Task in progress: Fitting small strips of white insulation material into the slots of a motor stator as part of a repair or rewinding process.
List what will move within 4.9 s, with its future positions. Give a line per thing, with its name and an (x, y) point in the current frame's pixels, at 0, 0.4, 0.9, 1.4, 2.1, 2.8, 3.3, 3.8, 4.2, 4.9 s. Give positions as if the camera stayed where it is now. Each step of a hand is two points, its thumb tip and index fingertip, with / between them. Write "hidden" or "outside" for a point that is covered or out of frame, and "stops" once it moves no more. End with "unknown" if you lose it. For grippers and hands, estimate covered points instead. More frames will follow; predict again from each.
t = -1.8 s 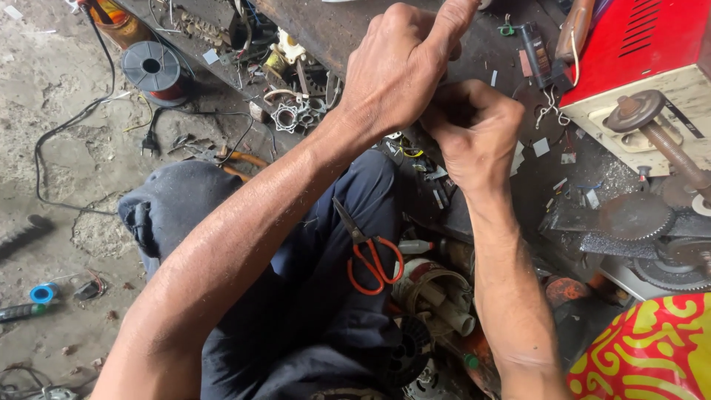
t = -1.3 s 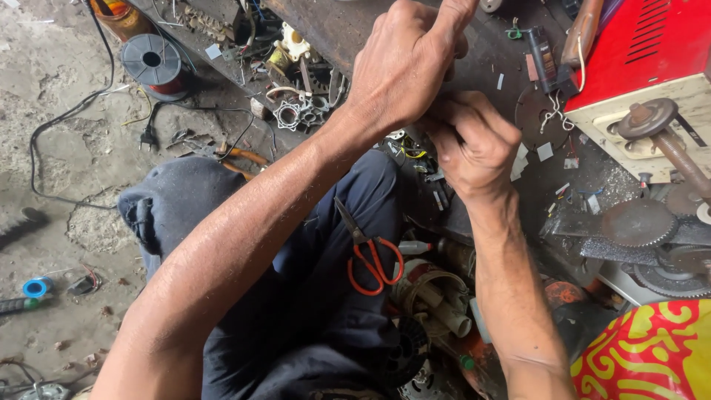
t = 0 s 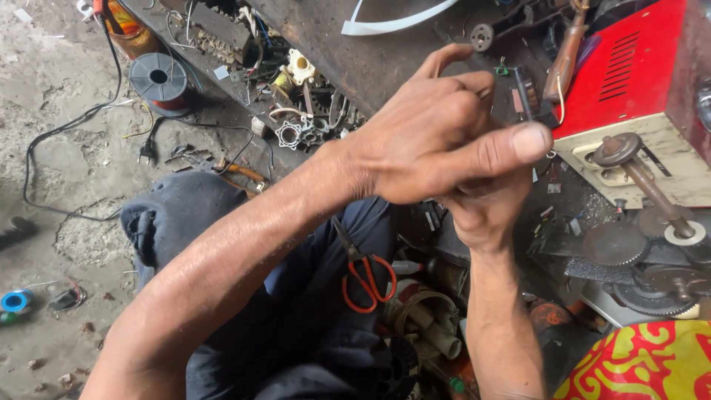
slotted metal motor stator: hidden hidden hidden (475, 143) (479, 136) (435, 207) (433, 205) (437, 205) (433, 198) (460, 222)
small white insulation piece: hidden hidden hidden hidden hidden (470, 210) (470, 210) (464, 221) (414, 217) hidden
left hand: (533, 151)/(440, 160) (531, 190)/(464, 180) (526, 153)/(441, 162) (523, 77)/(543, 82) (512, 72)/(505, 116) (463, 218)/(462, 223) (463, 211)/(459, 228) (464, 159)/(469, 192) (417, 163)/(448, 185) (442, 232)/(463, 219)
right hand: (435, 189)/(471, 136) (431, 183)/(471, 140) (428, 187)/(477, 152) (492, 149)/(480, 136) (484, 212)/(493, 203) (465, 217)/(487, 195) (467, 214)/(477, 200) (459, 226)/(469, 211) (421, 227)/(424, 217) (422, 207)/(432, 220)

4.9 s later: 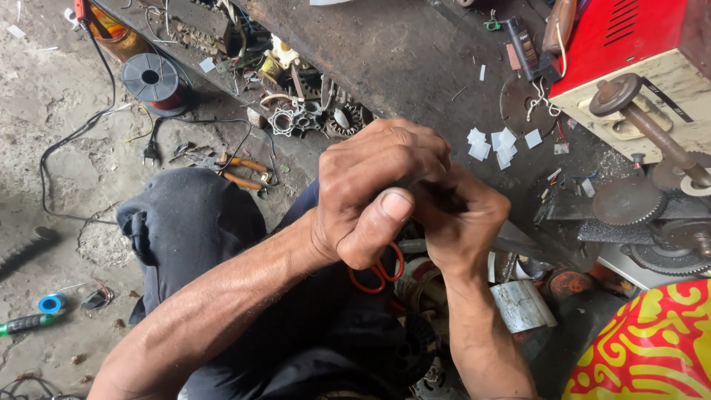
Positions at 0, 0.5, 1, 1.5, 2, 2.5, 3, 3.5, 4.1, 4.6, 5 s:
slotted metal motor stator: (428, 187) (404, 172) (387, 164) (384, 165) (374, 153) (376, 147) (377, 148) (378, 158) (428, 199) (416, 223) (417, 224)
left hand: (400, 197)/(438, 184) (374, 180)/(426, 174) (354, 152)/(415, 161) (349, 143)/(414, 153) (335, 119)/(405, 136) (332, 93)/(400, 126) (337, 92)/(407, 133) (353, 112)/(418, 151) (390, 195)/(429, 212) (393, 246)/(422, 256) (388, 252)/(407, 243)
right hand: (409, 179)/(421, 192) (405, 180)/(417, 183) (406, 173)/(414, 181) (405, 165)/(414, 175) (410, 194)/(412, 177) (396, 180)/(401, 179) (404, 179)/(409, 175) (411, 181)/(413, 181) (412, 216)/(458, 165) (425, 242)/(449, 178) (435, 214)/(455, 200)

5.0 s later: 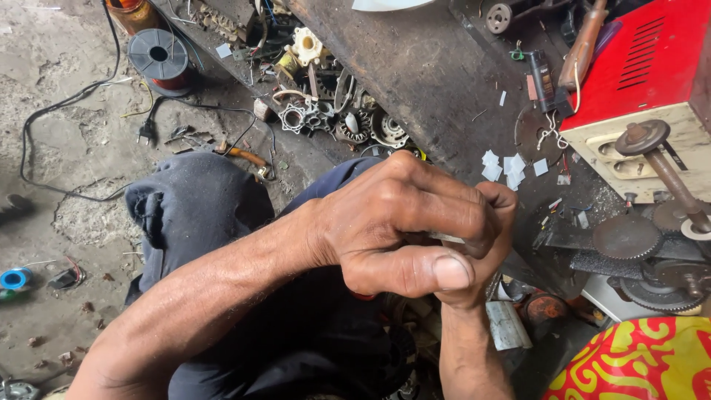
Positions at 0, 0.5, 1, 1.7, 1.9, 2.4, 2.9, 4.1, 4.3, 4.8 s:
slotted metal motor stator: (444, 238) (446, 230) (449, 220) (437, 226) (442, 216) (465, 98) (470, 93) (454, 87) stops
small white insulation piece: hidden hidden hidden hidden hidden hidden (507, 147) (451, 134) (440, 128) hidden
left hand: (460, 266)/(452, 257) (455, 239)/(470, 246) (445, 230)/(461, 248) (442, 194)/(465, 232) (444, 184)/(465, 225) (522, 89)/(465, 121) (514, 104)/(498, 107) (488, 8)/(481, 88) (482, 8)/(481, 89) (473, 28)/(473, 91)
right hand: (451, 229)/(470, 218) (438, 262)/(474, 203) (427, 214)/(419, 180) (418, 217)/(438, 227) (411, 222)/(429, 194) (487, 189)/(502, 178) (514, 152)/(518, 141) (452, 139)/(458, 126) (445, 132)/(447, 127) (445, 122)/(448, 127)

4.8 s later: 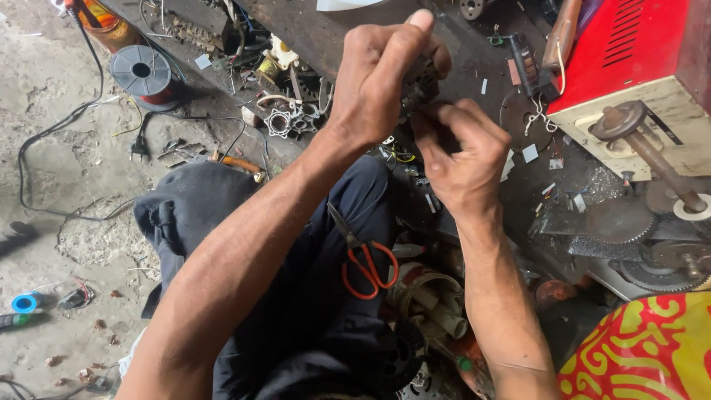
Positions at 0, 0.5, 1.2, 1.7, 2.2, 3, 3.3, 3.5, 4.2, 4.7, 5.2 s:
slotted metal motor stator: (419, 80) (424, 86) (416, 79) (420, 85) (421, 97) (450, 82) (436, 73) (411, 76) stops
orange-handled scissors: (362, 256) (362, 256) (362, 256) (362, 256) (362, 256) (362, 256) (362, 256) (362, 256) (362, 261) (418, 267) (404, 266)
small white insulation piece: hidden hidden hidden hidden hidden (458, 130) (462, 144) (455, 168) (375, 196) (378, 200) (383, 200)
left hand: (424, 20)/(440, 84) (418, 41)/(436, 90) (401, 23)/(431, 79) (405, 30)/(434, 82) (413, 30)/(441, 89) (463, 84)/(484, 73) (477, 80)/(490, 48) (457, 55)/(463, 24) (374, 208)/(373, 201) (374, 198)/(375, 203) (381, 200)/(383, 205)
right hand: (420, 116)/(424, 121) (414, 114)/(419, 117) (410, 114)/(416, 123) (416, 124)/(422, 115) (412, 131)/(443, 102) (465, 138)/(459, 140) (468, 151)/(462, 153) (465, 174)/(460, 171) (361, 286)/(373, 256) (396, 281)/(392, 278) (394, 269)/(382, 275)

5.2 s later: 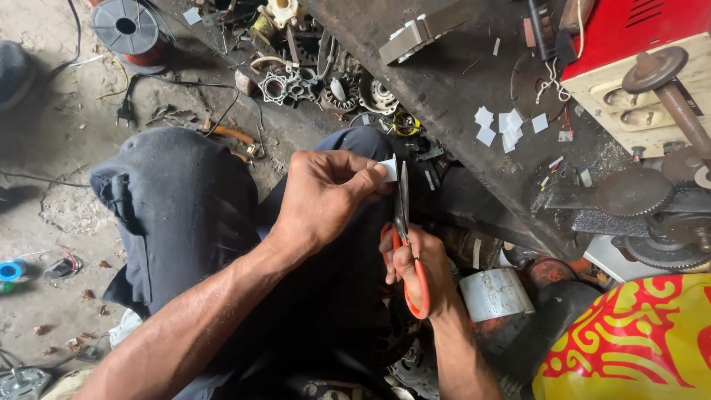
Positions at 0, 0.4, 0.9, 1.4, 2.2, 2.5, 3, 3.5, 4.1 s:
slotted metal motor stator: (423, 32) (423, 32) (423, 32) (423, 32) (423, 32) (423, 32) (423, 32) (423, 32) (423, 7)
orange-handled scissors: (405, 241) (405, 241) (404, 241) (402, 238) (364, 242) (359, 236) stops
small white insulation piece: (388, 170) (388, 168) (386, 168) (385, 168) (369, 164) (388, 189) (388, 186) (438, 161) (418, 65)
left hand: (385, 170)/(387, 176) (383, 168)/(387, 172) (382, 168)/(386, 174) (380, 168)/(385, 174) (369, 174)/(373, 166) (381, 195)/(389, 190) (390, 195)/(392, 167) (463, 135)/(454, 114) outside
right hand: (395, 244)/(381, 250) (391, 241)/(383, 252) (391, 245)/(383, 254) (388, 250)/(384, 259) (362, 257)/(373, 241) (401, 208)/(403, 189) (390, 198)/(394, 181) (438, 167)/(445, 151) (424, 68)/(423, 62)

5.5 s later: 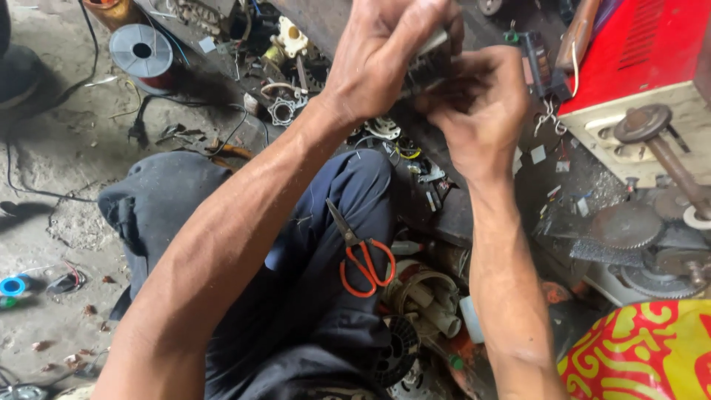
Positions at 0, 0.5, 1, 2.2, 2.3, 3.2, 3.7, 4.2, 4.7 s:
slotted metal motor stator: (428, 63) (451, 135) hidden (433, 60) (433, 63) (427, 52) (422, 52) (430, 49) (431, 42)
small white insulation piece: hidden hidden hidden (503, 88) (501, 88) (489, 88) (422, 95) hidden hidden
left hand: outside/(453, 53) (515, 157)/(499, 143) (520, 148)/(499, 144) (495, 92)/(485, 93) (495, 93)/(483, 97) (512, 54)/(440, 73) outside/(458, 30) outside/(446, 37) outside/(453, 29)
right hand: (418, 97)/(461, 65) (462, 176)/(499, 70) (448, 153)/(511, 87) (491, 92)/(504, 100) (491, 92)/(502, 102) (482, 96)/(497, 81) (424, 98)/(430, 95) (428, 87)/(431, 89) (422, 82)/(428, 86)

